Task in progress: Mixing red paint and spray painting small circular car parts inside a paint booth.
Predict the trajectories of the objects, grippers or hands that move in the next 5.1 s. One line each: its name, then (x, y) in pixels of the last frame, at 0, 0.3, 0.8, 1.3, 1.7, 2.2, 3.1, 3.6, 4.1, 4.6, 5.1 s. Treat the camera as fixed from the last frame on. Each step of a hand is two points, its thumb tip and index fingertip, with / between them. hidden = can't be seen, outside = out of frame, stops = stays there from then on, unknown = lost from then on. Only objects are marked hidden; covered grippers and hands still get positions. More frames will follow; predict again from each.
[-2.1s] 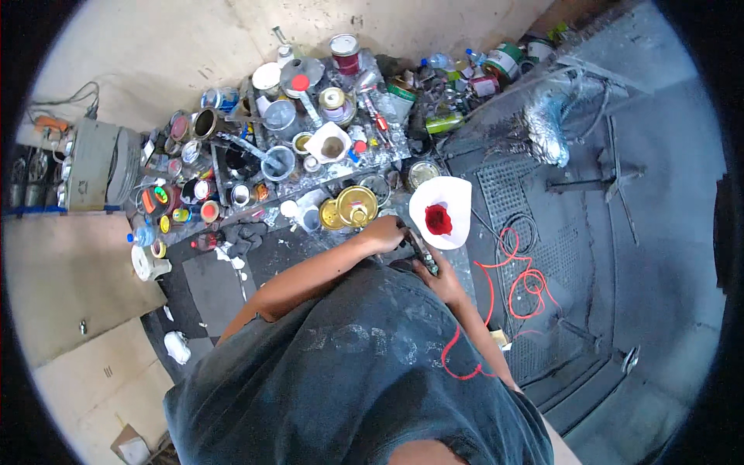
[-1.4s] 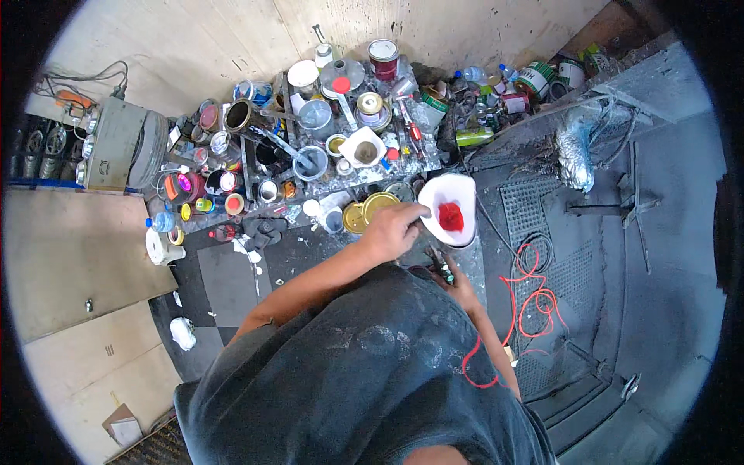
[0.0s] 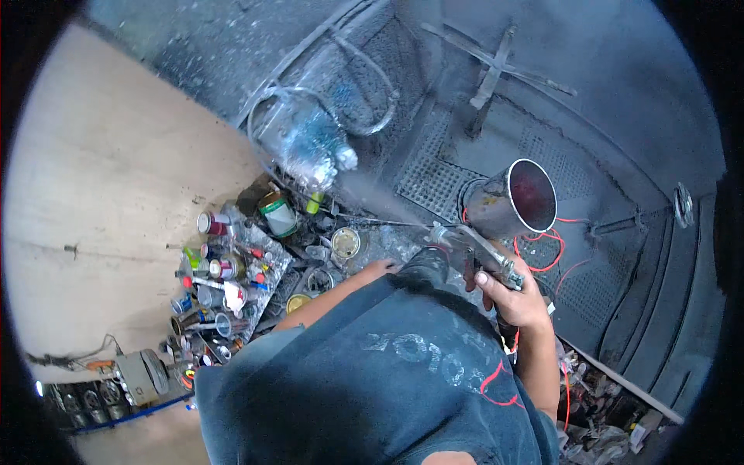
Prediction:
metal spray gun with paint cup: (494, 235) (575, 223) (704, 262) (703, 276) (707, 274) (709, 266) (707, 271) (702, 268) (700, 277) (696, 292) (694, 285)
foil-covered turntable: (682, 207) (682, 207) (682, 207) (682, 207) (682, 207) (682, 207) (679, 208) (675, 212) stops
small circular car part: hidden hidden (690, 201) (690, 201) (690, 201) (690, 201) (688, 205) (685, 208) (684, 209) (678, 215) (683, 216)
red air hose: (539, 248) (538, 197) (604, 182) (659, 207) (687, 222) (692, 209) (688, 209) (690, 215) (688, 218) (683, 225) (685, 229)
left hand: (401, 269)/(396, 264) (439, 244)/(440, 247) (515, 204)/(512, 202) (568, 234)/(566, 243) (592, 219)/(589, 219) (650, 224)/(650, 227) (660, 209)/(661, 212) (655, 204)/(656, 205) (655, 206)/(656, 207) (656, 189)/(655, 196) (657, 189)/(657, 215)
right hand: (477, 278)/(472, 248) (553, 246)/(553, 224) (696, 253)/(693, 253) (694, 273)/(692, 270) (702, 272)/(698, 269) (705, 254)/(702, 262) (704, 261)/(700, 268) (701, 259)/(695, 267) (700, 269)/(695, 277) (694, 282)/(690, 291) (693, 275)/(688, 282)

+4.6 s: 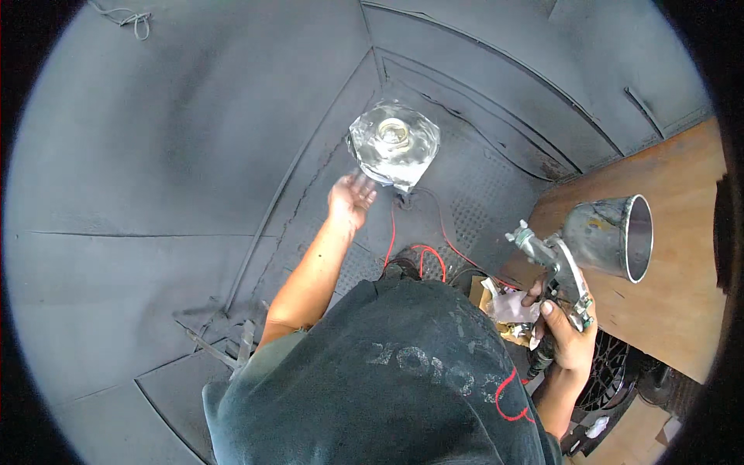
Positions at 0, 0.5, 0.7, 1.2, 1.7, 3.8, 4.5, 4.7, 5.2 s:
metal spray gun with paint cup: (565, 256) (550, 258) (558, 252) (545, 260) (546, 263) (558, 250) (556, 260) stops
foil-covered turntable: (393, 145) (395, 142) (392, 144) (395, 144) (395, 144) (395, 148) (407, 156) stops
small circular car part: (393, 133) (395, 130) (391, 135) (395, 137) (395, 139) (390, 139) (406, 144) stops
red air hose: (425, 258) (434, 253) (429, 255) (432, 251) (435, 254) (416, 269) (439, 276) stops
left hand: (351, 175)/(362, 171) (351, 181)/(392, 181) (338, 176)/(377, 180) (351, 187)/(386, 184) (346, 183)/(386, 182) (346, 190)/(391, 186) (324, 186)/(365, 176) (332, 196)/(369, 185) (349, 195)/(394, 193)
right hand: (545, 301)/(554, 259) (532, 307)/(536, 259) (538, 299)/(545, 261) (529, 308)/(532, 264) (531, 310)/(533, 267) (533, 298)/(540, 254) (535, 303)/(542, 260) stops

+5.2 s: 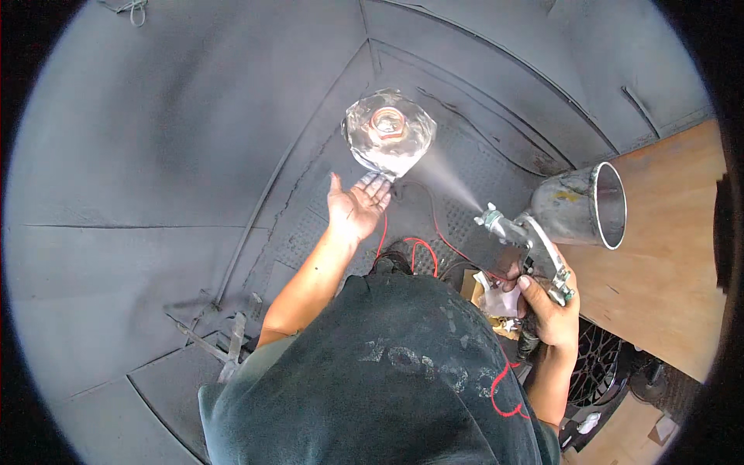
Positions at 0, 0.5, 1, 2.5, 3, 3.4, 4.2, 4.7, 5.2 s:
metal spray gun with paint cup: (542, 234) (543, 235) (555, 229) (528, 182) (540, 186) (556, 196) (552, 205) (532, 218) (542, 210)
red air hose: (420, 251) (419, 252) (422, 252) (356, 247) (371, 239) (385, 237) (400, 234) (407, 227) (405, 239)
left hand: (331, 173)/(378, 172) (320, 172)/(357, 169) (349, 177)/(393, 175) (344, 169)/(361, 165) (352, 170)/(355, 156) (362, 174)/(363, 156) (358, 166)/(355, 146) (378, 185)/(377, 165) (362, 170)/(364, 152)
right hand: (521, 279)/(527, 237) (518, 280)/(527, 236) (529, 274)/(535, 231) (504, 254)/(510, 200) (515, 255)/(521, 199) (529, 249)/(536, 206) (525, 250)/(533, 210) (514, 272)/(514, 223) (519, 255)/(523, 212)

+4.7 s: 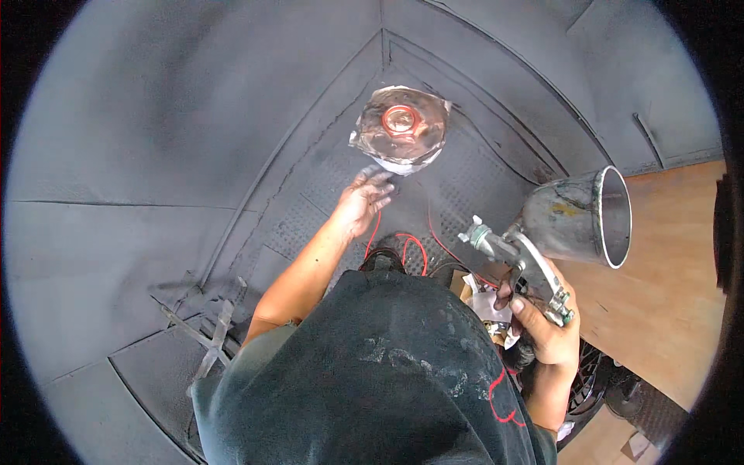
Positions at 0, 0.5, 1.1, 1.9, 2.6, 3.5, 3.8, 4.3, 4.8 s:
metal spray gun with paint cup: (537, 251) (547, 243) (556, 237) (539, 246) (528, 255) (521, 259) (536, 281) (540, 317) (578, 291)
red air hose: (410, 246) (407, 257) (406, 262) (414, 262) (422, 257) (456, 270) (428, 274) (472, 306) (480, 315)
left hand: (379, 190)/(379, 168) (364, 173)/(367, 154) (361, 175)/(360, 151) (361, 179)/(358, 152) (377, 199)/(376, 171) (428, 303)/(440, 293) (521, 344)/(536, 324) (534, 361)/(549, 352) (470, 372)/(494, 352)
right hand: (513, 303)/(517, 252) (519, 286)/(528, 242) (525, 275)/(535, 237) (514, 284)/(521, 244) (502, 299)/(510, 253) (495, 297)/(506, 251) (508, 318)/(523, 279) (520, 347)/(525, 322) (552, 346)/(553, 289)

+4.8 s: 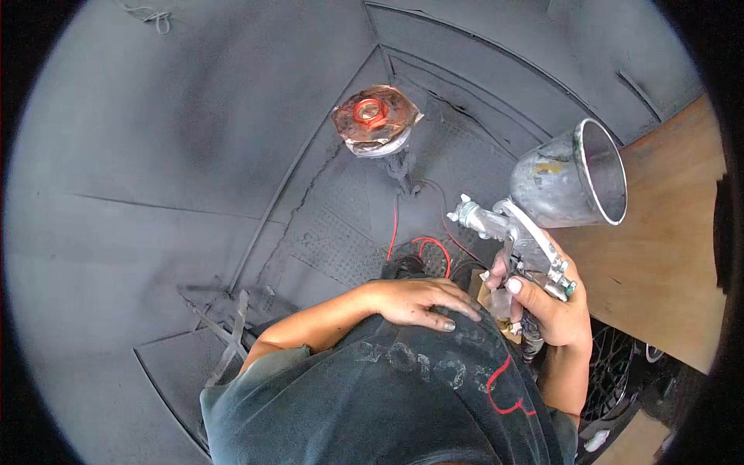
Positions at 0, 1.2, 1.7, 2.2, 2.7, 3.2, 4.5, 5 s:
metal spray gun with paint cup: (535, 221) (481, 203) (439, 202) (468, 199) (475, 196) (447, 209) (452, 175) (462, 158)
foil-covered turntable: (375, 121) (369, 118) (356, 108) (360, 113) (363, 113) (359, 107) (365, 115) (359, 109)
small circular car part: (370, 113) (365, 110) (351, 100) (356, 105) (360, 106) (357, 97) (362, 104) (355, 98)
red air hose: (428, 250) (368, 201) (361, 184) (369, 195) (370, 194) (365, 187) (350, 189) (340, 186)
left hand: (450, 333)/(478, 315) (347, 161)/(356, 143) (359, 174)/(370, 153) (344, 166)/(349, 144) (348, 167)/(352, 147) (351, 174)/(361, 150) (340, 155)/(348, 130) (346, 160)/(353, 138)
right hand: (512, 281)/(510, 224) (438, 244)/(467, 207) (408, 247)/(427, 201) (431, 242)/(452, 199) (439, 238)/(457, 196) (417, 253)/(433, 204) (417, 224)/(442, 181) (422, 204)/(451, 168)

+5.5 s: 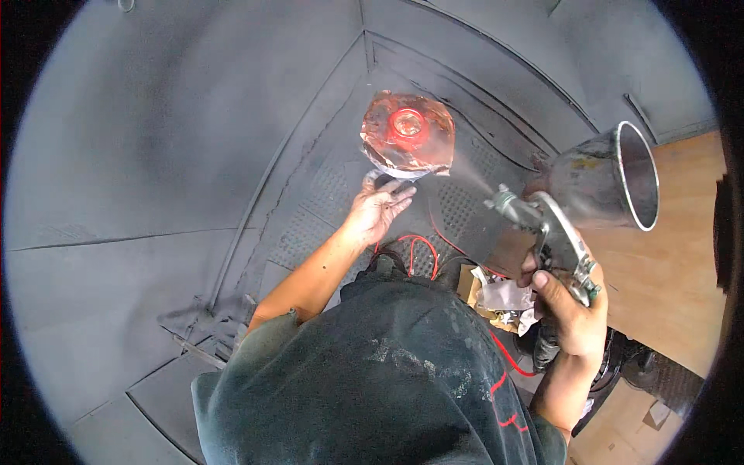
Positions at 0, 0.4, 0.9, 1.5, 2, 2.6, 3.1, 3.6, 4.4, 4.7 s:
metal spray gun with paint cup: (564, 221) (574, 226) (569, 239) (585, 228) (576, 238) (554, 271) (544, 274) (560, 301) (582, 298) (587, 286)
foil-covered turntable: (407, 135) (413, 144) (405, 142) (407, 140) (406, 137) (408, 141) (409, 141) (417, 151) stops
small circular car part: (407, 126) (414, 132) (409, 135) (408, 132) (407, 129) (406, 130) (410, 132) (418, 140) (422, 143) (416, 141)
red air hose: (418, 250) (420, 255) (413, 250) (426, 250) (425, 250) (439, 264) (451, 264) (473, 286) (471, 289) (474, 297)
left hand: (392, 197)/(387, 169) (377, 182)/(369, 158) (353, 171)/(388, 175) (331, 148)/(371, 154) (364, 176)/(408, 179) (339, 161)/(381, 172) (358, 176)/(399, 182) (341, 160)/(384, 170) (353, 178)/(398, 185) (333, 178)/(369, 176)
right hand: (537, 279)/(544, 229) (553, 276)/(559, 250) (545, 285)/(555, 243) (562, 278)/(565, 249) (551, 285)/(558, 244) (531, 314)/(538, 271) (522, 315)/(528, 271) (539, 342)/(545, 301) (556, 336)/(564, 295) (568, 324)/(571, 293)

